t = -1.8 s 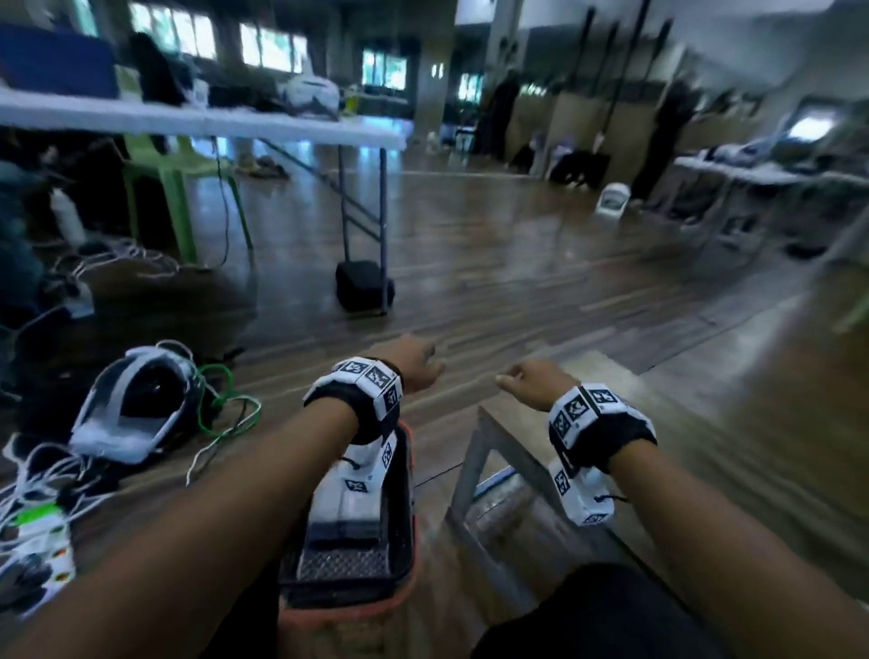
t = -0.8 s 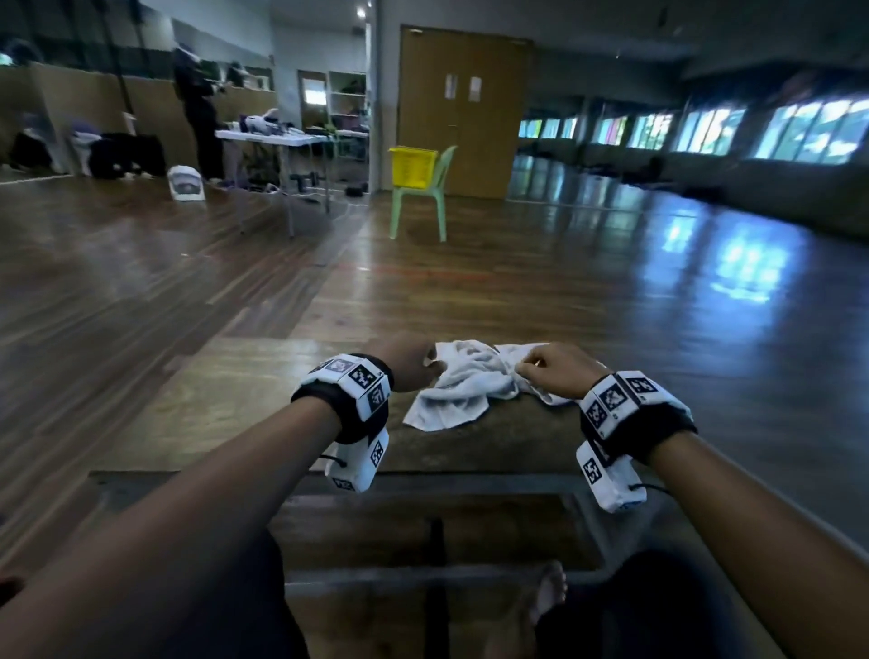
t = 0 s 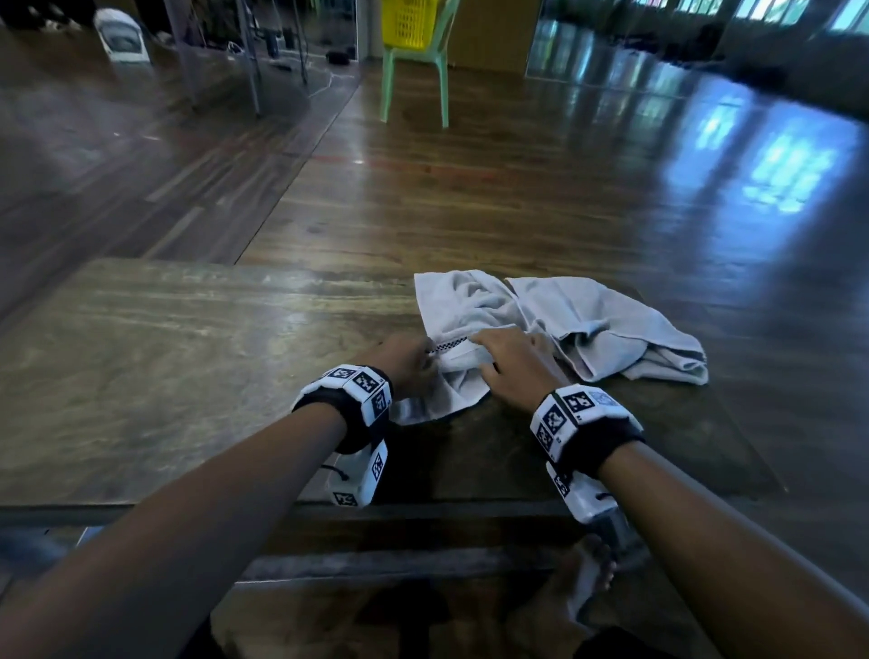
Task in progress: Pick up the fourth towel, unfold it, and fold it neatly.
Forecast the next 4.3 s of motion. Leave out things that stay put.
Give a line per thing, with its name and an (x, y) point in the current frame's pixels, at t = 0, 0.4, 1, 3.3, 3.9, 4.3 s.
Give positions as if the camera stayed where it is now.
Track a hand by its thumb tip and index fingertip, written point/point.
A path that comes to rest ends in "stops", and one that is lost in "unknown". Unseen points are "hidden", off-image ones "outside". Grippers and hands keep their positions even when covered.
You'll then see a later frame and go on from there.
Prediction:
white towel with checkered stripe: (462, 333) (458, 336) (519, 182) (316, 286) (341, 445) (362, 443)
left hand: (433, 361)/(425, 360) (429, 359)/(428, 359) outside outside (191, 337)/(190, 332) (214, 474)/(218, 472)
right hand: (480, 355)/(469, 334) (489, 355)/(485, 354) outside outside (527, 323)/(521, 321) (481, 486)/(478, 485)

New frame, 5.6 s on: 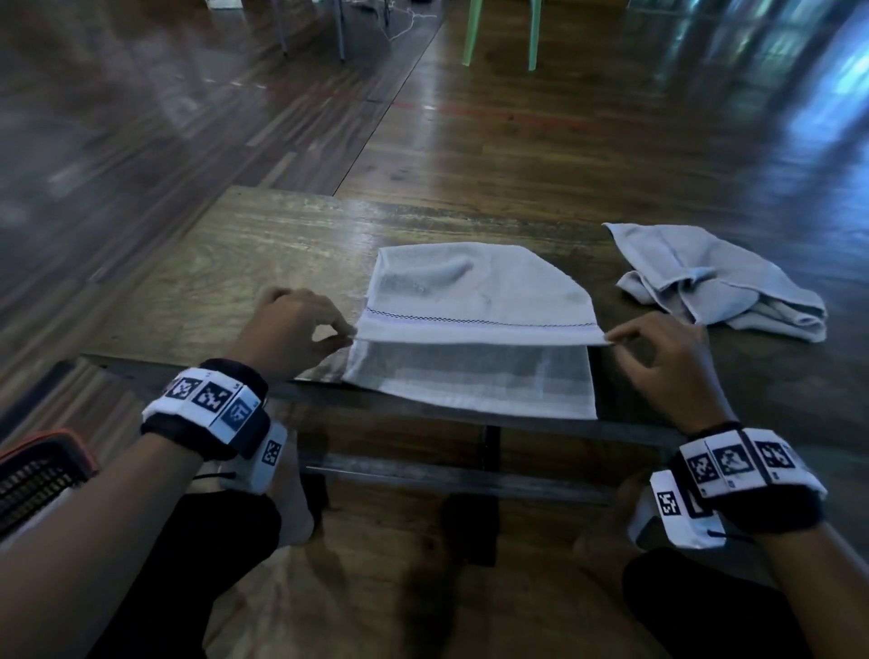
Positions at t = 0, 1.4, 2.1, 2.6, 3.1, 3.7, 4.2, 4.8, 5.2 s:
white towel with checkered stripe: (475, 326) (472, 326) (493, 363) (501, 393) (468, 367) (472, 334) stops
left hand: (348, 342)/(349, 337) (347, 366)/(354, 357) (303, 298)/(311, 287) (324, 188)/(322, 188) (346, 303)/(353, 295) (362, 330)/(370, 325) (484, 395)/(482, 360) stops
right hand: (614, 352)/(607, 337) (592, 415)/(584, 398) (724, 383)/(707, 356) (733, 242)/(723, 231) (605, 318)/(599, 312) (578, 353)/(571, 345) (577, 374)/(580, 380) (577, 381)/(584, 359) (622, 358)/(623, 348)

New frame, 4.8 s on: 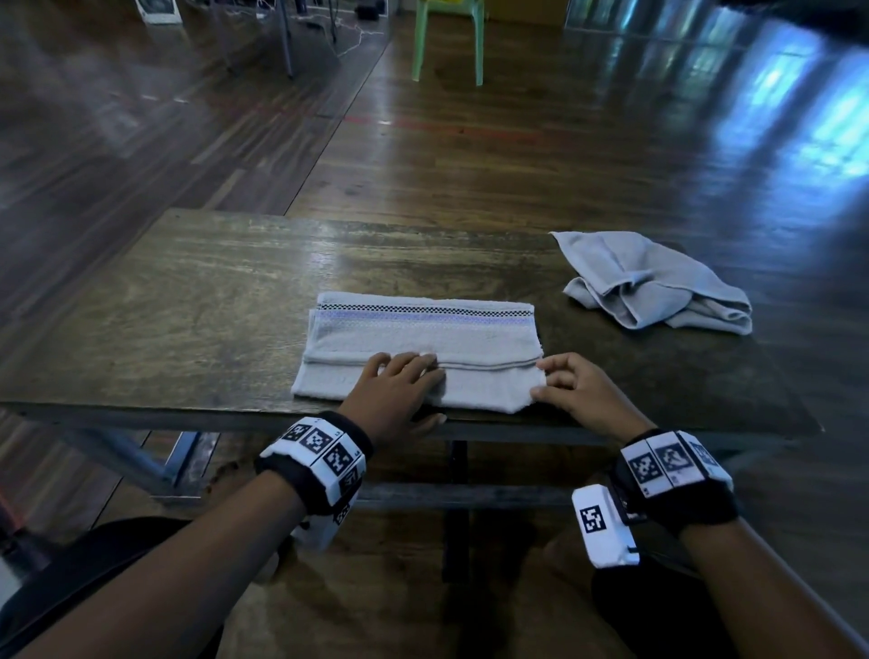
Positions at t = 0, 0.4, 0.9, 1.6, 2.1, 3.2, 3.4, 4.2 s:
white towel with checkered stripe: (424, 349) (425, 350) (428, 351) (428, 358) (426, 361) (429, 421) (422, 394) (424, 381)
left hand: (447, 415)/(443, 369) (442, 412)/(440, 371) (312, 353)/(326, 343) (303, 391)/(313, 383) (292, 380)/(300, 373) (304, 352)/(298, 367) (303, 327)/(298, 349) (420, 371)/(422, 343)
right hand: (529, 389)/(535, 367) (569, 364)/(570, 353) (531, 371)/(519, 351) (551, 405)/(539, 395) (549, 406)/(539, 392) (561, 356)/(549, 365) (537, 341)/(531, 346) (444, 375)/(446, 343)

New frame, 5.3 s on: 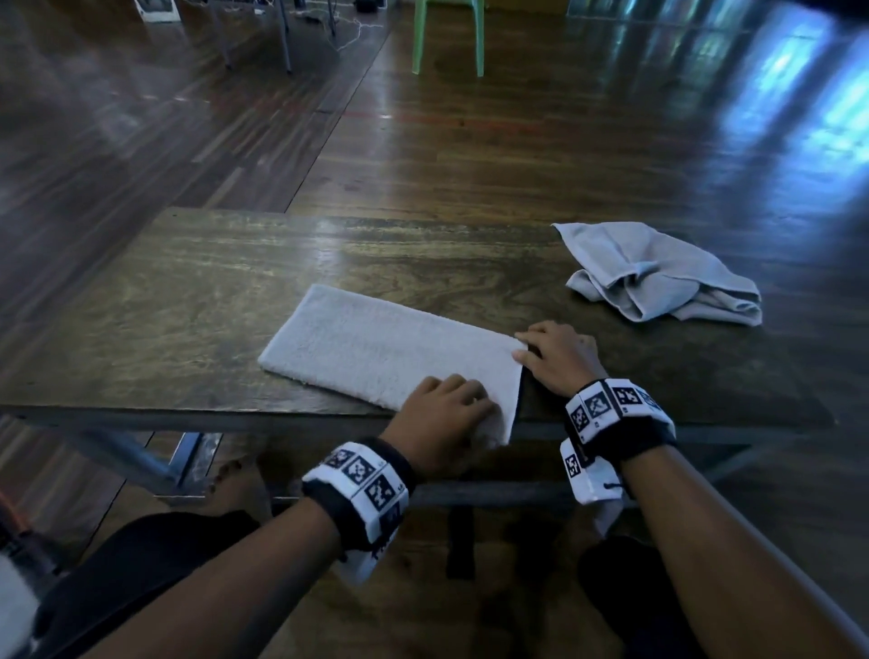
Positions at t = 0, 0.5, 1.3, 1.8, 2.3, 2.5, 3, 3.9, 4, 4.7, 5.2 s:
white towel with checkered stripe: (396, 356) (407, 355) (441, 376) (422, 369) (418, 372) (419, 378) (422, 402) (427, 396) (430, 394) (425, 389) (416, 390)
left hand: (495, 446)/(495, 413) (507, 445)/(502, 432) (401, 380)/(388, 383) (349, 352)/(344, 353) (345, 349)/(336, 356) (344, 348)/(336, 352) (366, 346)/(369, 343) (391, 356)/(399, 340) (420, 374)/(414, 351) (411, 358)/(392, 322) (363, 373)/(349, 395)
right hand: (516, 345)/(516, 332) (525, 356)/(532, 352) (506, 322)/(500, 302) (423, 299)/(425, 302) (415, 308)/(423, 305) (423, 311)/(417, 302) (452, 344)/(453, 337) (458, 332)/(460, 333) (456, 332)/(458, 334) (448, 357)/(460, 322) (467, 356)/(474, 364)

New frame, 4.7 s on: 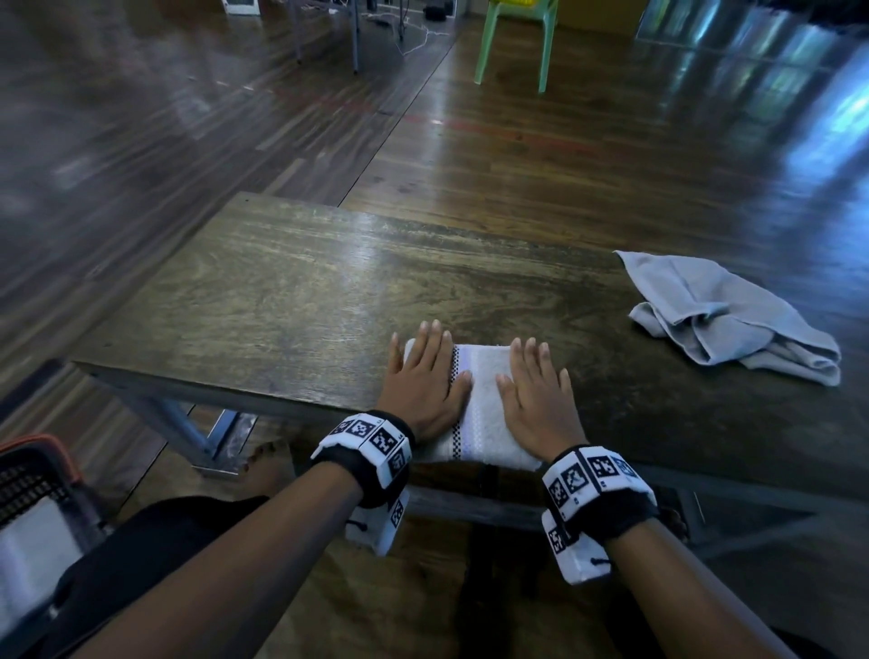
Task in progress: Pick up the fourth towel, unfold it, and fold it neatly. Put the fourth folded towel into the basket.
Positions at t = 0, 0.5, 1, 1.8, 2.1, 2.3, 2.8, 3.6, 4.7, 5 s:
white towel with checkered stripe: (475, 404) (467, 404) (482, 448) (260, 612) hidden hidden outside outside outside (0, 571)
left hand: (467, 371)/(448, 331) (419, 380)/(401, 400) (442, 425)/(426, 441) (44, 572)/(61, 546) unknown
right hand: (502, 375)/(516, 340) (523, 377)/(527, 385) (534, 437)/(529, 436) (464, 493)/(430, 438) outside outside outside (34, 525)/(41, 527) (17, 552)/(25, 514) (19, 551)/(24, 511)

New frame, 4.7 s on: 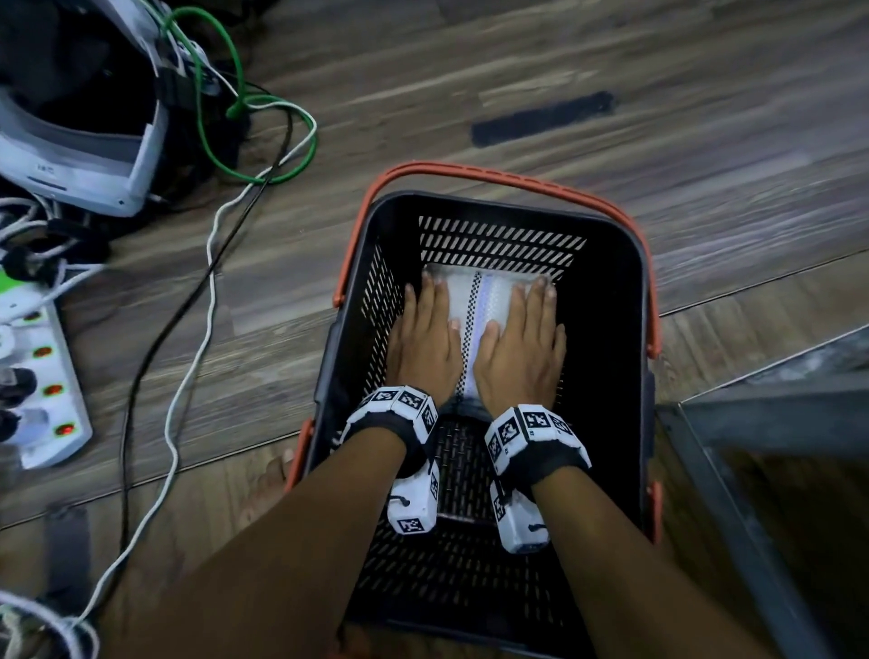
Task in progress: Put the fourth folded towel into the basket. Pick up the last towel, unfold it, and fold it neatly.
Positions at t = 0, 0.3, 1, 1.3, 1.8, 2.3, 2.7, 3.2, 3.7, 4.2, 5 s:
white towel with checkered stripe: (475, 333) (478, 333) (504, 396) (504, 396) hidden hidden hidden hidden hidden hidden hidden
left hand: (453, 321)/(438, 279) (453, 320)/(438, 278) (690, 388)/(557, 385) unknown
right hand: (497, 325)/(523, 287) (497, 325)/(525, 284) outside unknown

